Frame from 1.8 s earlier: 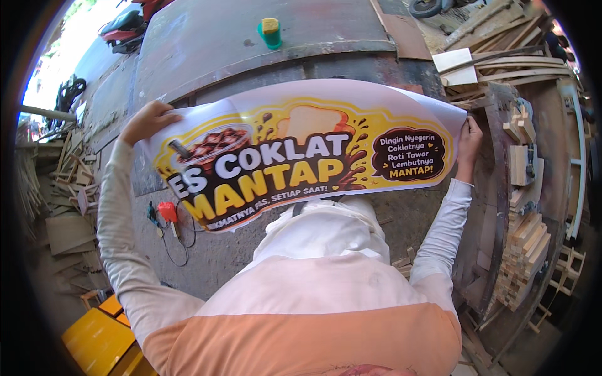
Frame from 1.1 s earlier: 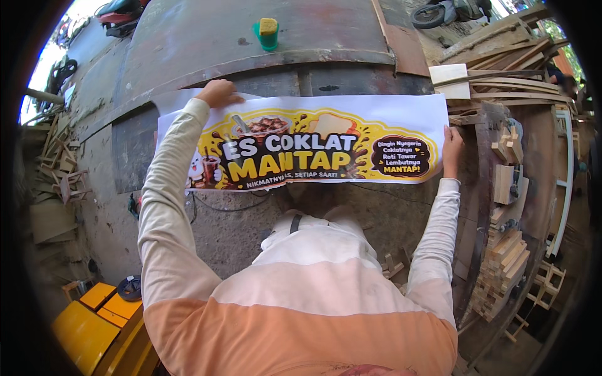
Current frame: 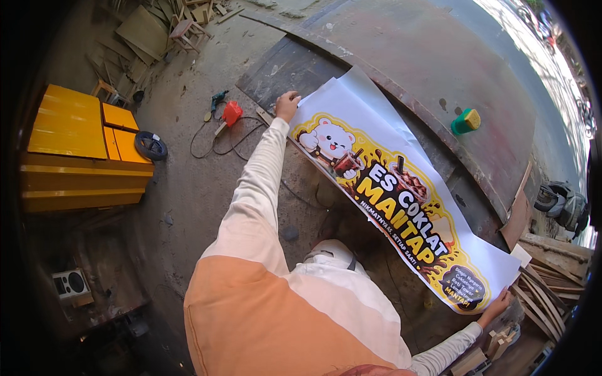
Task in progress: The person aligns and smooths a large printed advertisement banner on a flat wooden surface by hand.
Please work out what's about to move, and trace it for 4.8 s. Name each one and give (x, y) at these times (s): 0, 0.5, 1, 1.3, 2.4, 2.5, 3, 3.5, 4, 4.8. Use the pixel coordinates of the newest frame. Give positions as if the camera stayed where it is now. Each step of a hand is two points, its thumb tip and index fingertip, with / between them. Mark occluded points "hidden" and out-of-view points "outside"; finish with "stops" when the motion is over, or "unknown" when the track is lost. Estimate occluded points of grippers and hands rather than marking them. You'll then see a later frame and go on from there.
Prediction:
printed chocolate drink banner: (400, 196) (399, 197) (398, 200) (399, 194) (400, 198) (401, 196) (408, 206) (414, 212) (416, 225) (447, 217)
left hand: (300, 98)/(295, 93) (303, 106)/(300, 105) (297, 112)/(293, 113) (288, 115)/(286, 117) (283, 126)/(285, 129) (286, 130)/(286, 130) (280, 108)/(280, 106) (274, 97)/(273, 93) (277, 57)/(277, 53) (235, 42)/(225, 20)
right hand: (506, 288)/(502, 292) (507, 294)/(503, 298) (502, 296)/(498, 300) (497, 296)/(494, 298) (495, 303)/(491, 305) (494, 304)/(492, 305) (494, 299)/(488, 303) (492, 304)/(487, 306) (487, 303)/(482, 304) (506, 289)/(508, 284)

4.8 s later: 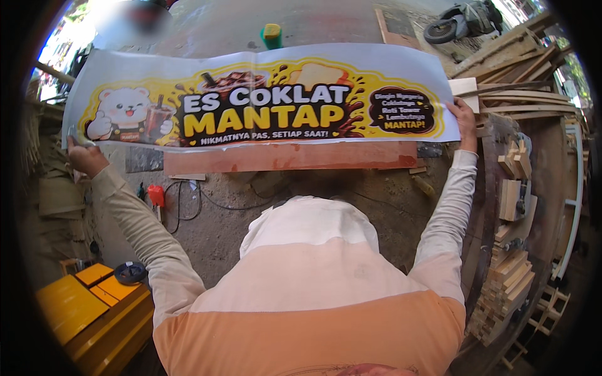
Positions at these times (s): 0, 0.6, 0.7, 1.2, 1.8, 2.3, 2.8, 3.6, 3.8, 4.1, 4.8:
printed chocolate drink banner: (256, 101) (276, 113) (275, 112) (278, 103) (283, 117) (273, 108) (266, 124) (273, 124) stops
left hand: (82, 143)/(71, 136) (90, 133)/(83, 127) (91, 133)/(85, 128) (96, 133)/(83, 130) (123, 120)/(116, 117) (105, 132)/(101, 138) (104, 134)/(102, 132) (112, 135)/(100, 127) (109, 135)/(101, 126) (110, 132)/(97, 130) (107, 150)/(106, 146)
right hand: (447, 103)/(445, 99) (436, 123)/(435, 122) (439, 122)/(438, 114) (448, 108)/(445, 99) (447, 103)/(444, 98) (443, 86)/(439, 83) (428, 116)/(423, 107) (417, 137)/(420, 127) (415, 140)/(417, 133) (411, 144)/(414, 141) (414, 150)/(416, 149)

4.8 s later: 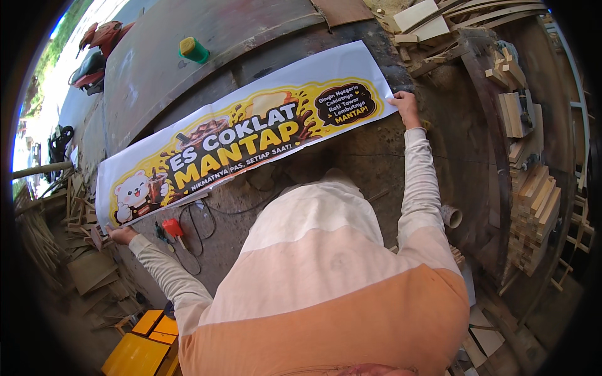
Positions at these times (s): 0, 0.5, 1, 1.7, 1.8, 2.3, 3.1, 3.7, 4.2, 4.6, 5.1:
printed chocolate drink banner: (229, 138) (224, 143) (222, 146) (210, 94) (205, 84) (192, 87) (224, 133) (224, 137) (226, 138) (223, 136) (229, 138)
left hand: (108, 225)/(106, 222) (120, 229)/(122, 223) (124, 225)/(126, 223) (69, 188)/(65, 189) (61, 178)/(57, 180) (71, 183)/(66, 186) (114, 212)/(113, 199) (117, 208)/(117, 195) (126, 215)/(127, 203) (132, 213)/(134, 206) (140, 212)/(144, 212)
right hand: (387, 99)/(390, 98) (393, 93)/(394, 92) (409, 66)/(410, 64) (400, 18)/(400, 19) (406, 17)/(404, 17) (413, 21)/(411, 21) (406, 66)/(408, 64) (413, 82)/(414, 80) (409, 81)/(410, 78) (406, 85)/(406, 82) (401, 94)/(403, 92)

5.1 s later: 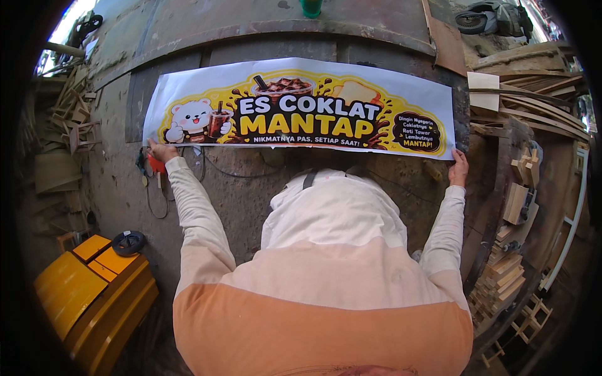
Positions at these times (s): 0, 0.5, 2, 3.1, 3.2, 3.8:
left hand: (148, 138)/(150, 139) (153, 140)/(156, 142) (180, 144)/(181, 147) (171, 143)/(171, 147) (171, 146)/(170, 148) (179, 139)/(173, 139)

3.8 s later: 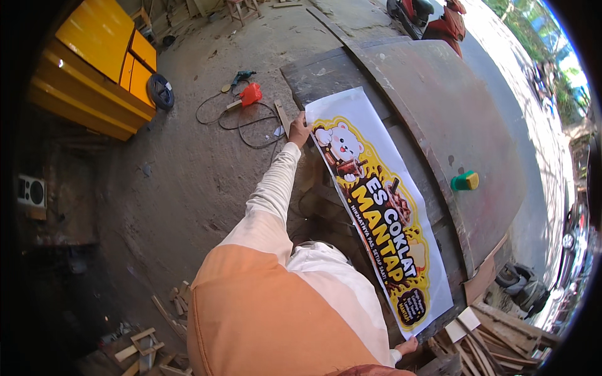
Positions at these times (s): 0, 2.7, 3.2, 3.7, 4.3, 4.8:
printed chocolate drink banner: (388, 211) (491, 269) (472, 235) (456, 240) (416, 239) (411, 232)
right hand: (413, 336)/(412, 336) (413, 326)/(412, 327) (426, 337)/(424, 337) (431, 337)/(429, 337) (425, 334)/(423, 335) (418, 332)/(417, 333)

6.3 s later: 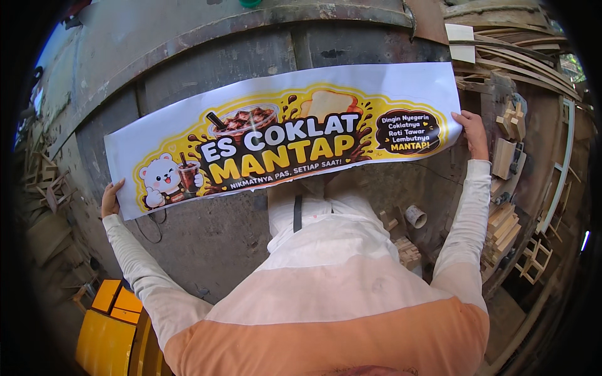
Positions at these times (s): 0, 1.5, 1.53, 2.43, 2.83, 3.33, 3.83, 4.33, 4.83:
printed chocolate drink banner: (265, 139) (273, 130) (274, 129) (266, 125) stops
left hand: (122, 180)/(125, 177) (102, 189)/(103, 183) (102, 189)/(103, 183) (100, 187)/(103, 178) (98, 184)/(100, 177) (98, 180)/(101, 173) (101, 177)/(103, 171) stops
right hand: (454, 114)/(453, 117) (436, 103)/(435, 104) (436, 103)/(436, 104) (438, 108)/(437, 105) (436, 107)/(434, 105) (437, 110)/(435, 109) stops

